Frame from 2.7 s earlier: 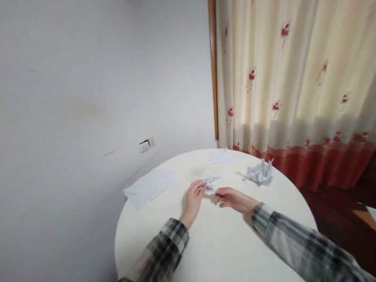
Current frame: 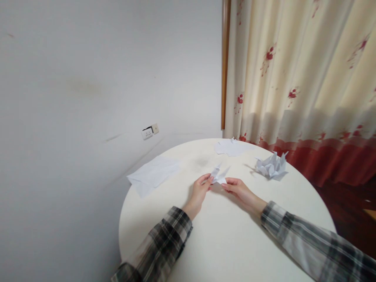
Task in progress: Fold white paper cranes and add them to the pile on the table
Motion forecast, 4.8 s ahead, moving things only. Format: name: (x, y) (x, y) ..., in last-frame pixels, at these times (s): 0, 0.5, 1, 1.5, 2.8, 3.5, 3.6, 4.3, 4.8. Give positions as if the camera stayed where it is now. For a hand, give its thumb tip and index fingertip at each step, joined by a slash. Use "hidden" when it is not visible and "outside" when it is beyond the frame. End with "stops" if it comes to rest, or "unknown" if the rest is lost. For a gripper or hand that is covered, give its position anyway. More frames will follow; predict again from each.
left hand: (214, 178)/(213, 175) (213, 178)/(214, 176) (217, 181)/(219, 178) (216, 181)/(217, 179) (214, 181)/(219, 183) (211, 178)/(212, 179) (212, 178)/(214, 178) (214, 183)/(216, 182) (214, 184)/(217, 186)
right hand: (222, 186)/(220, 185) (224, 183)/(221, 185) (225, 181)/(221, 180) (224, 182)/(220, 182) (230, 185)/(224, 187) (225, 186)/(219, 183) (225, 184)/(219, 182) (226, 183)/(221, 182) (229, 188)/(223, 188)

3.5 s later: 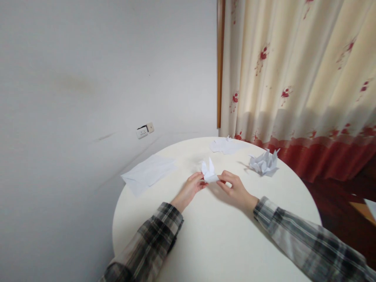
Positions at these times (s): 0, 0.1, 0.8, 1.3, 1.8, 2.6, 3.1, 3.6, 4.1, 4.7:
left hand: (205, 175)/(206, 176) (205, 175)/(208, 176) (207, 180)/(210, 180) (208, 182)/(210, 183) (209, 180)/(210, 182) (208, 178)/(205, 177) (210, 184)/(208, 181) (210, 186)/(208, 181) (210, 185)/(209, 180) (210, 183)/(210, 181)
right hand: (218, 183)/(212, 180) (218, 181)/(213, 179) (219, 180)/(215, 179) (222, 185)/(216, 185) (222, 186)/(217, 186) (218, 179)/(213, 187) (218, 185)/(218, 185) (219, 185)/(217, 185) (219, 188)/(218, 189) (222, 183)/(218, 183)

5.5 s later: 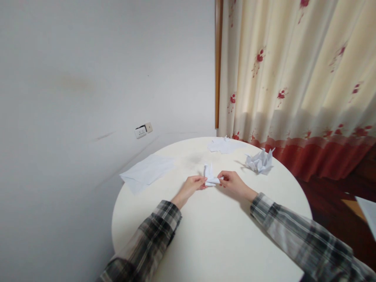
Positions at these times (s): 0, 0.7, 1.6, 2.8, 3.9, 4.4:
left hand: (208, 180)/(209, 181) (206, 180)/(205, 184) (210, 178)/(209, 179) (210, 193)/(211, 187) (208, 192)/(209, 189) (209, 191)/(210, 186)

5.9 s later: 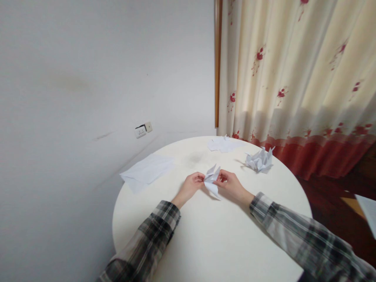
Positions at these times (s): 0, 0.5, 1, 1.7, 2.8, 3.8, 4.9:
white paper crane: (211, 181) (211, 191) (211, 190) (212, 183) (211, 183) (211, 182) (215, 187)
left hand: (208, 185)/(205, 179) (209, 192)/(207, 188) (209, 193)/(208, 188) (210, 187)/(207, 183) (207, 183)/(210, 179) (201, 176)/(206, 173) (204, 183)/(214, 177)
right hand: (214, 182)/(215, 180) (219, 175)/(216, 171) (216, 182)/(216, 182) (222, 175)/(216, 173) (221, 176)/(219, 181) (219, 182)/(228, 183) (223, 185)/(231, 184)

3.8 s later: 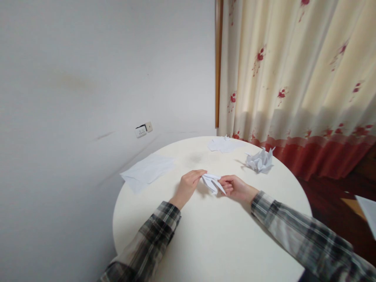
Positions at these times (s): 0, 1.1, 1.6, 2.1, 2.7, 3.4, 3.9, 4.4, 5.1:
white paper crane: (212, 183) (216, 188) (212, 190) (212, 189) (203, 172) (207, 182) stops
left hand: (202, 176)/(207, 173) (206, 183)/(216, 178) (207, 184)/(213, 180) (208, 184)/(211, 181) (207, 181)/(207, 181) (206, 194)/(211, 192) stops
right hand: (220, 183)/(229, 184) (225, 185)/(232, 185) (222, 188)/(230, 187) (221, 184)/(228, 186) (225, 171)/(221, 165) (222, 182)/(215, 179) (223, 186)/(215, 182) (225, 190)/(217, 187) (222, 187)/(217, 186)

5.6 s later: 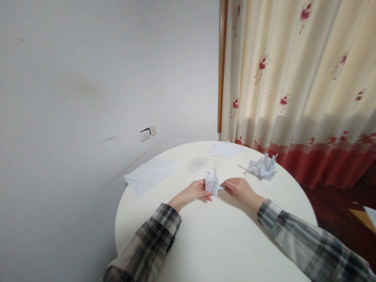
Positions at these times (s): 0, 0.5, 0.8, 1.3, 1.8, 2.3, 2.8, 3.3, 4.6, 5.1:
left hand: (214, 195)/(213, 190) (206, 191)/(212, 192) (206, 194)/(209, 195) (204, 192)/(213, 191) (212, 193)/(211, 195) (212, 192)/(211, 195) (211, 192)/(212, 194) (208, 190)/(212, 187) (209, 191)/(208, 179) (212, 191)/(211, 184)

